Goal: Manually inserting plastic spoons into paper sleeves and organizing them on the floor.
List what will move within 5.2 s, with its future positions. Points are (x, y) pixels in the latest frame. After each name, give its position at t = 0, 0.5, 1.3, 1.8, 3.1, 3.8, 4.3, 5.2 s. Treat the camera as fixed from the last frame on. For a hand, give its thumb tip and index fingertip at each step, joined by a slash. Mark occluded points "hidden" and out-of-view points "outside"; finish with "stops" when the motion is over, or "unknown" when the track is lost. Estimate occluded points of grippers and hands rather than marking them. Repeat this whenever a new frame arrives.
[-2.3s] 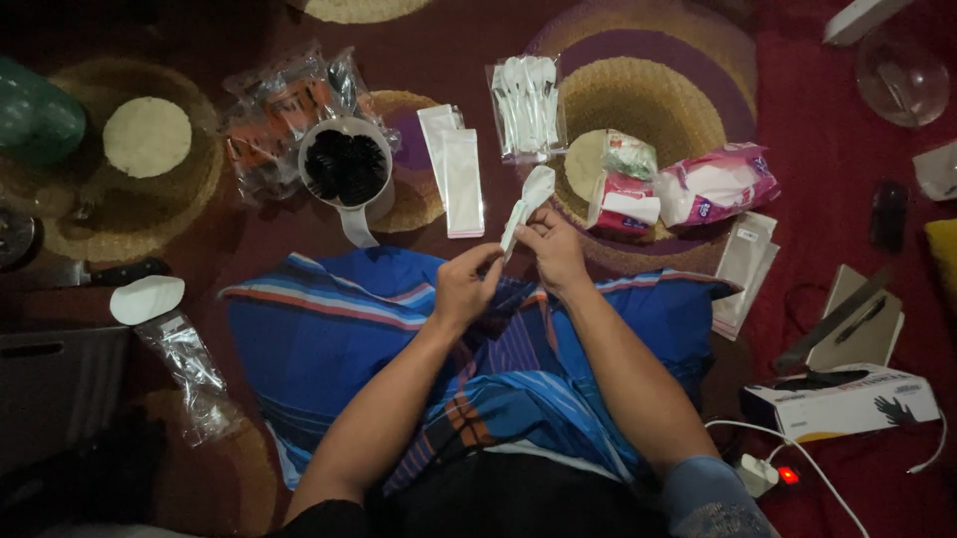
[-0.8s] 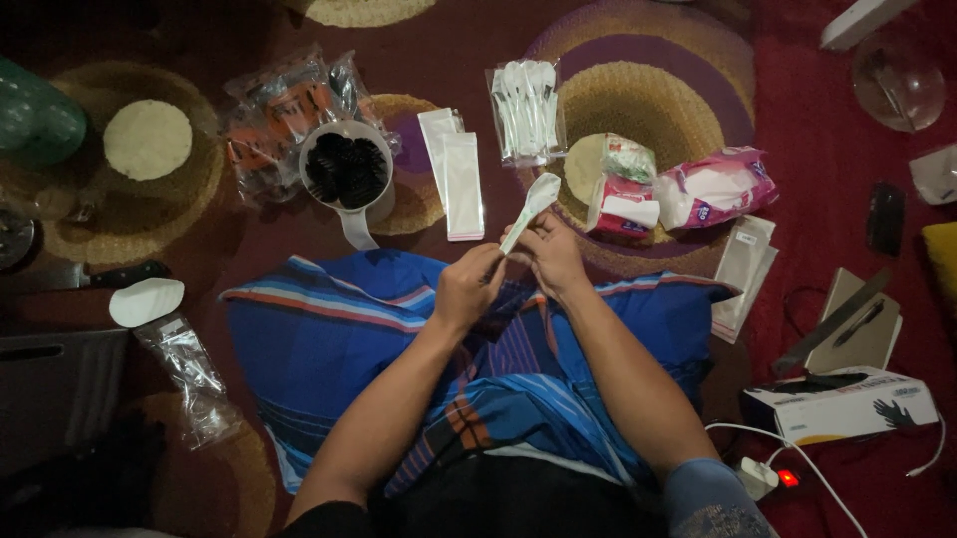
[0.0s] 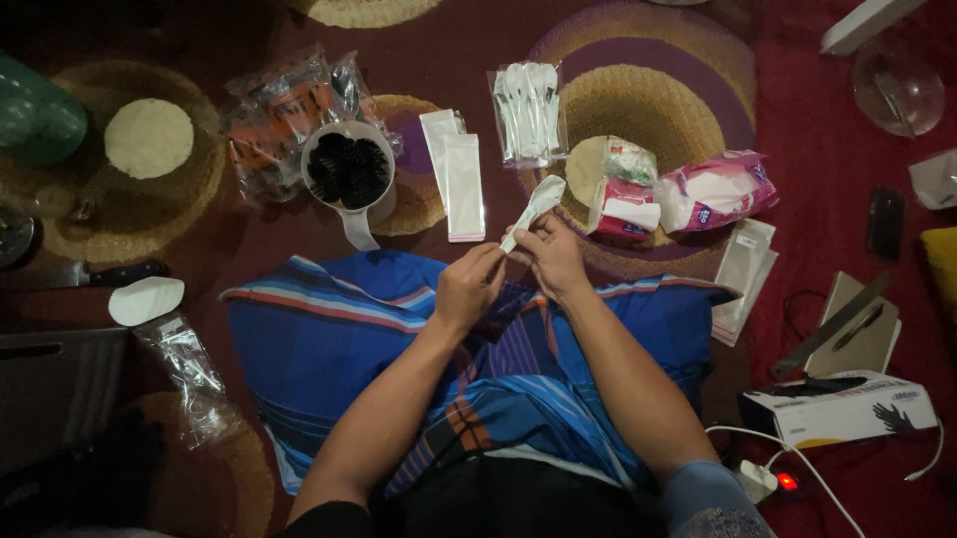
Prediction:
white plastic spoon with napkin: (532, 211) (533, 211) (529, 215) (528, 213) (523, 222) (517, 227) (468, 214) (447, 201)
left hand: (504, 258)/(505, 252) (506, 261)/(505, 254) (507, 264)/(503, 257) (507, 264)/(506, 259) (506, 261)/(504, 253) (508, 265)/(506, 259) (472, 237)/(476, 245) (455, 229)/(456, 228)
right hand: (516, 231)/(525, 226) (516, 231)/(526, 224) (514, 237)/(528, 231) (508, 240)/(522, 232) (506, 247)/(518, 241) (506, 249)/(518, 245) (517, 245)/(521, 223) (517, 261)/(519, 243)

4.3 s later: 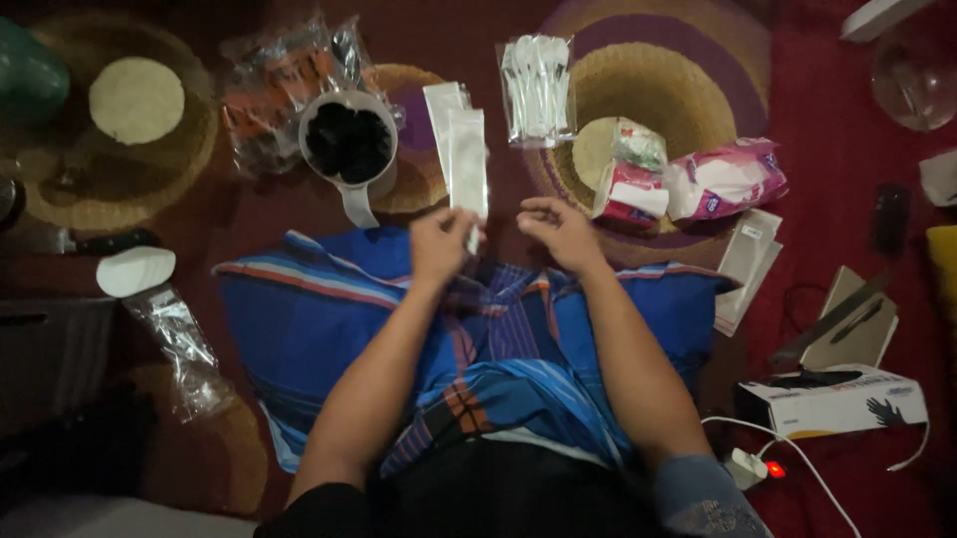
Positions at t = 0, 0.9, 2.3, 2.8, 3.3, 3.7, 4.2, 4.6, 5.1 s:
white plastic spoon with napkin: (473, 191) (450, 176) (443, 169) (446, 168) (447, 167) (449, 167) (453, 169) stops
clear plastic sleeve: (467, 158) (467, 158) (467, 158) (471, 175) (472, 176) (476, 176) (484, 178) (505, 174) (502, 145)
left hand: (476, 215)/(479, 223) (458, 206)/(459, 205) (450, 203)/(452, 202) (452, 202)/(453, 202) (453, 203)/(454, 202) (454, 202)/(455, 202) (458, 206)/(460, 209) stops
right hand: (521, 225)/(525, 203) (519, 242)/(522, 224) (496, 226)/(496, 223) (485, 238)/(491, 222) (499, 213)/(499, 206) (514, 197)/(513, 189) (518, 186)/(519, 187) (538, 181)/(543, 178) (507, 202)/(514, 198)

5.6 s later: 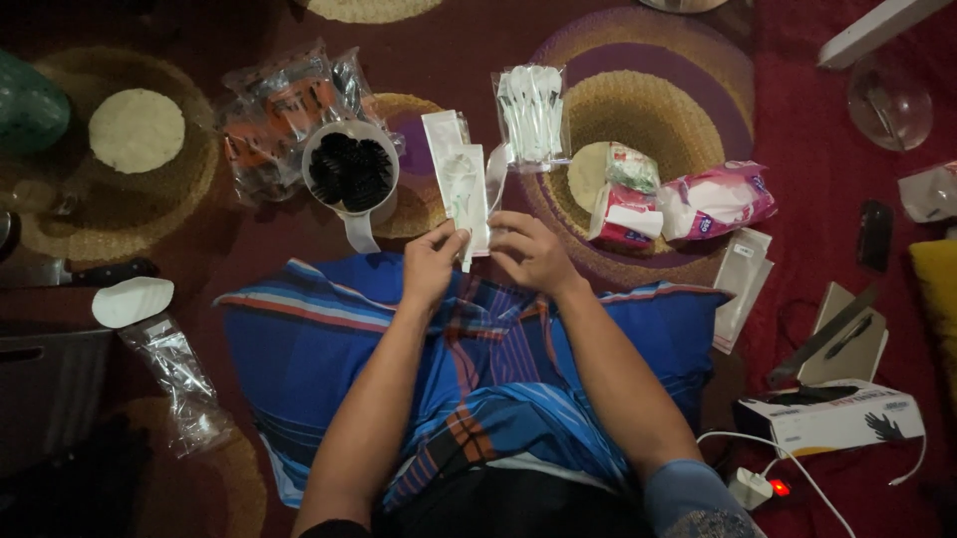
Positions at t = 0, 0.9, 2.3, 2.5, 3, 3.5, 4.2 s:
white plastic spoon with napkin: (462, 202) (482, 207) (486, 211) (488, 212) (510, 225) (520, 236) (519, 231)
clear plastic sleeve: (495, 182) (492, 208) (533, 184) (544, 186) stops
left hand: (465, 234)/(462, 232) (477, 239)/(475, 233) (479, 244)/(479, 235) (481, 245)/(480, 235) (494, 257)/(495, 250) (502, 267)/(503, 261) (498, 264)/(501, 261)
right hand: (489, 248)/(489, 245) (502, 237)/(493, 237) (546, 202)/(549, 202) (574, 191)/(576, 194) (586, 188)/(574, 192) (575, 194)/(567, 197) (562, 197)/(564, 202)

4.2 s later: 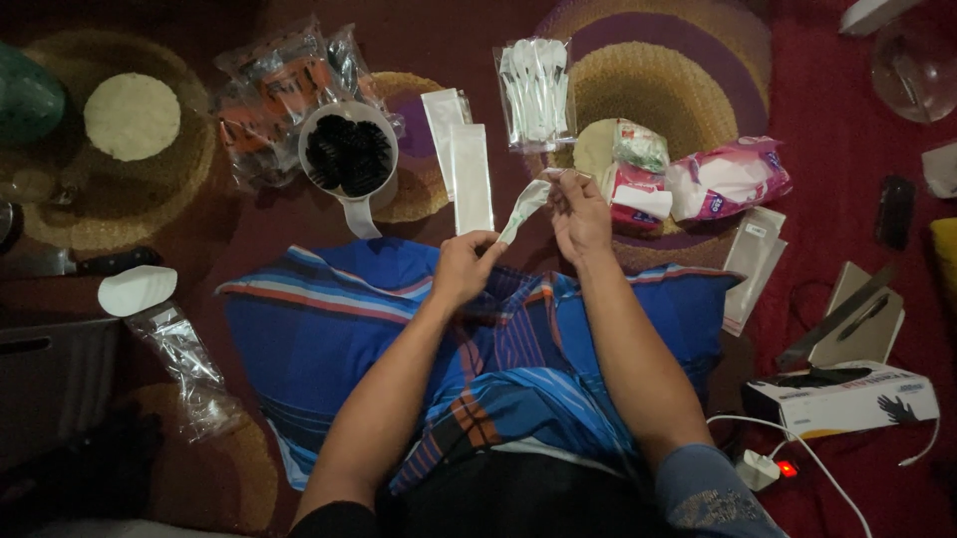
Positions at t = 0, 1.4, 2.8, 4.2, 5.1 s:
clear plastic sleeve: (552, 161) (539, 163) (536, 171) stops
right hand: (567, 175)/(568, 180) (540, 186)/(547, 178) (541, 192)/(540, 189) (513, 233)/(518, 224) (503, 222)/(510, 219)

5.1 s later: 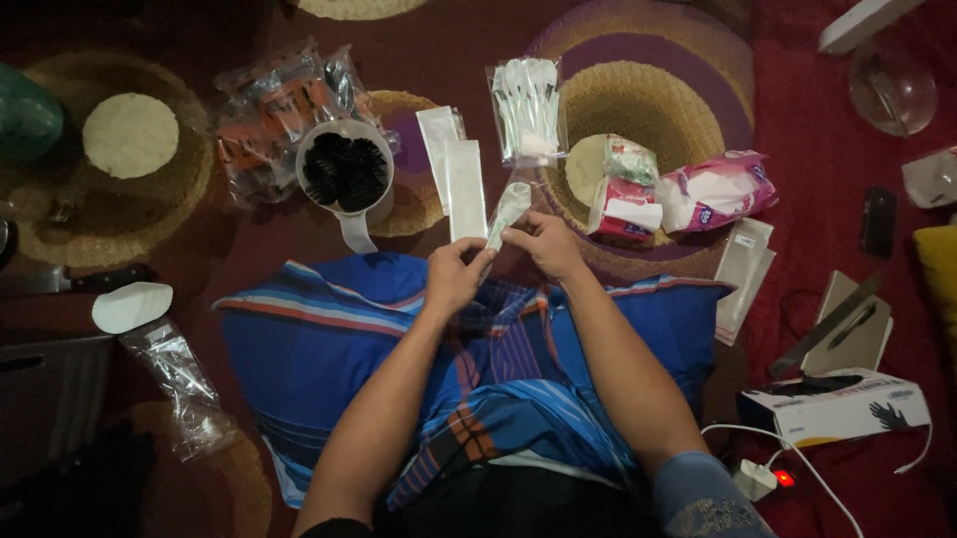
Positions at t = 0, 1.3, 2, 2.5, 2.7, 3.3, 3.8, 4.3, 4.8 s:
white plastic spoon with napkin: (505, 215) (533, 197) (529, 193) (519, 189) (516, 189) (512, 188) (516, 190) (510, 188) (500, 186)
left hand: (490, 253)/(488, 248) (495, 253)/(494, 243) (495, 249)/(480, 230) (494, 250)/(483, 234) (494, 250)/(486, 237) (493, 250)/(481, 228) (491, 254)/(486, 238) (492, 252)/(486, 237) (494, 251)/(486, 225)
right hand: (496, 234)/(503, 231) (528, 202)/(534, 209) (512, 219)/(518, 220) (500, 232)/(514, 236) (498, 234)/(509, 237) (494, 240)/(503, 240) (498, 240)/(507, 238) (497, 243)/(507, 243) (495, 244)/(502, 245)

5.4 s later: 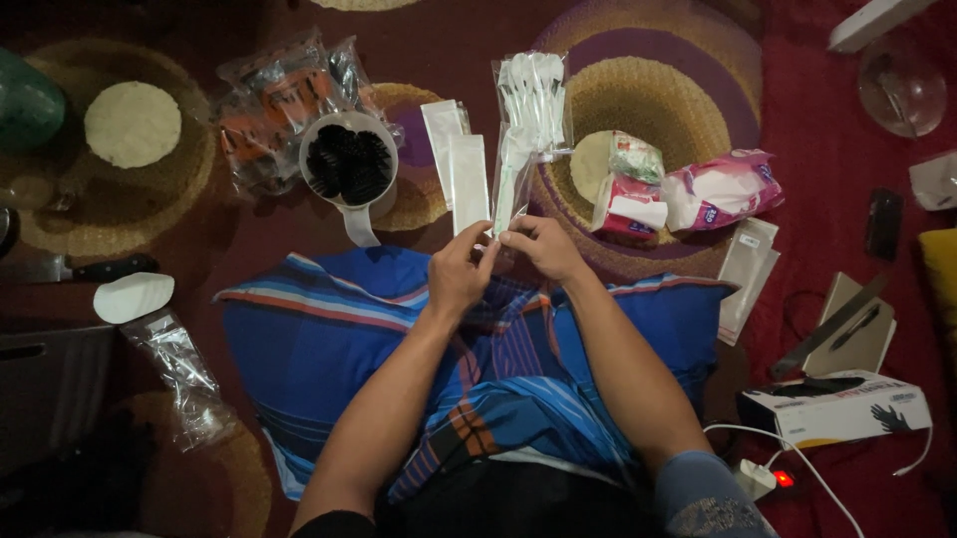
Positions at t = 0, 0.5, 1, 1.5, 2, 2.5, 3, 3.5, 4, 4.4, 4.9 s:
white plastic spoon with napkin: (508, 179) (516, 180) (519, 184) (482, 202) (465, 196) (498, 212) (504, 218) (515, 224) stops
clear plastic sleeve: (511, 179) (517, 180) (520, 187) (487, 204) (469, 199) (502, 215) (505, 221) (516, 227) stops
left hand: (496, 241)/(491, 223) (495, 241)/(487, 223) (482, 246)/(479, 222) (483, 234)/(476, 226) (471, 225)/(464, 220) (496, 243)/(489, 237) (503, 251)/(496, 239) (508, 256)/(503, 241) stops
right hand: (499, 238)/(504, 239) (499, 235)/(508, 235) (506, 229)/(513, 228) (494, 262)/(494, 256) (500, 274)/(497, 249) (517, 222)/(513, 206) (513, 223)/(520, 208) (535, 203)/(533, 198) stops

